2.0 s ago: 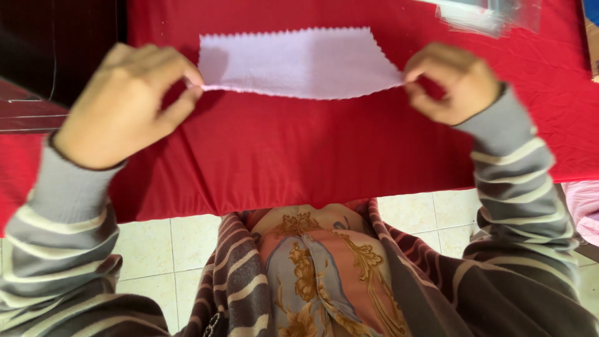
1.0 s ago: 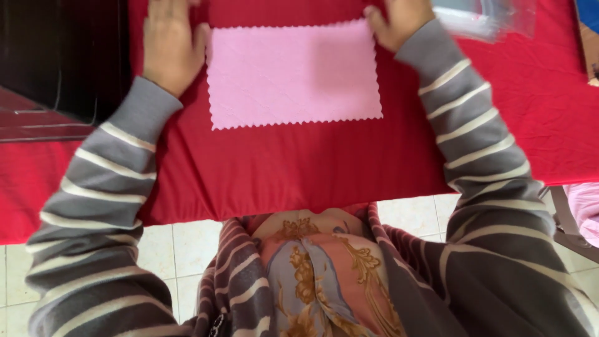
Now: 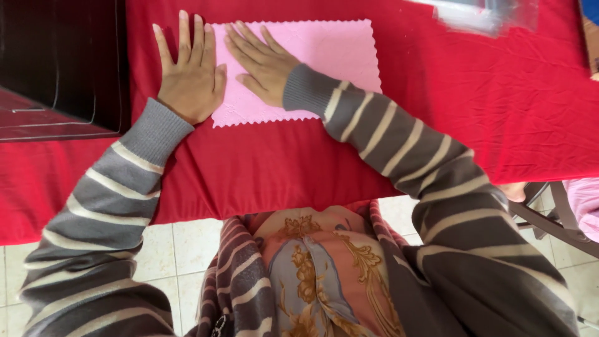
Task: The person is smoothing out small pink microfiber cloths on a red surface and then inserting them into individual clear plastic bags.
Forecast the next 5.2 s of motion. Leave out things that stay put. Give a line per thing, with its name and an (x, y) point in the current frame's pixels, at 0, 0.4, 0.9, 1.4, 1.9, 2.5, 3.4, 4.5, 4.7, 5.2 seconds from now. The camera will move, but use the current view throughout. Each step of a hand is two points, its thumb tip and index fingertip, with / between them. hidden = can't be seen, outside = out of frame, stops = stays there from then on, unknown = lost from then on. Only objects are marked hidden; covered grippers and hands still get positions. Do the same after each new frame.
pink microfiber cloth: (298, 66) (291, 70) (296, 70) (289, 67) (284, 65) (294, 69) stops
left hand: (223, 63)/(209, 24) (225, 63)/(209, 23) (224, 63)/(208, 23) (369, 55)/(367, 19) (356, 60)/(346, 23) (271, 50)/(257, 13) (385, 56)/(369, 13) (267, 64)/(242, 23) (246, 61)/(220, 22) (243, 64)/(214, 22)
right hand: (234, 74)/(223, 37) (294, 61)/(288, 22) (362, 52)/(365, 18) (356, 56)/(358, 20) (361, 56)/(364, 20) (360, 55)/(363, 21) (349, 59)/(357, 22) (352, 66)/(358, 30) (352, 67)/(358, 29) (339, 67)/(345, 24)

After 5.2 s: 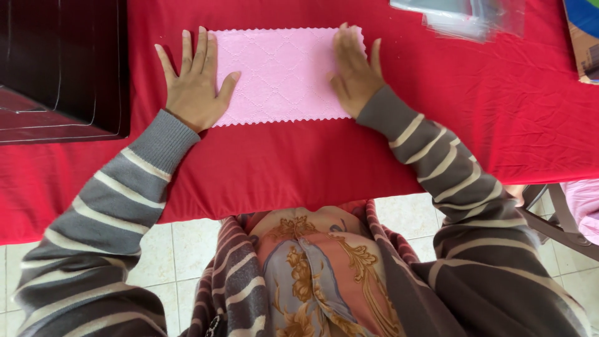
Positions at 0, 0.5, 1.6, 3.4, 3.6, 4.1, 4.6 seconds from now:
pink microfiber cloth: (285, 75) (285, 76) (296, 63) (309, 71) stops
left hand: (238, 71)/(210, 32) (216, 52)/(202, 28) (175, 34)/(178, 19) (284, 34)/(262, 28) (277, 23)/(266, 31) (298, 46)/(292, 25) (290, 21)/(281, 38)
right hand: (331, 73)/(336, 32) (314, 77)/(319, 46) (240, 87)/(241, 96) (288, 124)/(287, 117) (271, 130)/(259, 93) (263, 161)/(245, 116) (267, 146)/(248, 110)

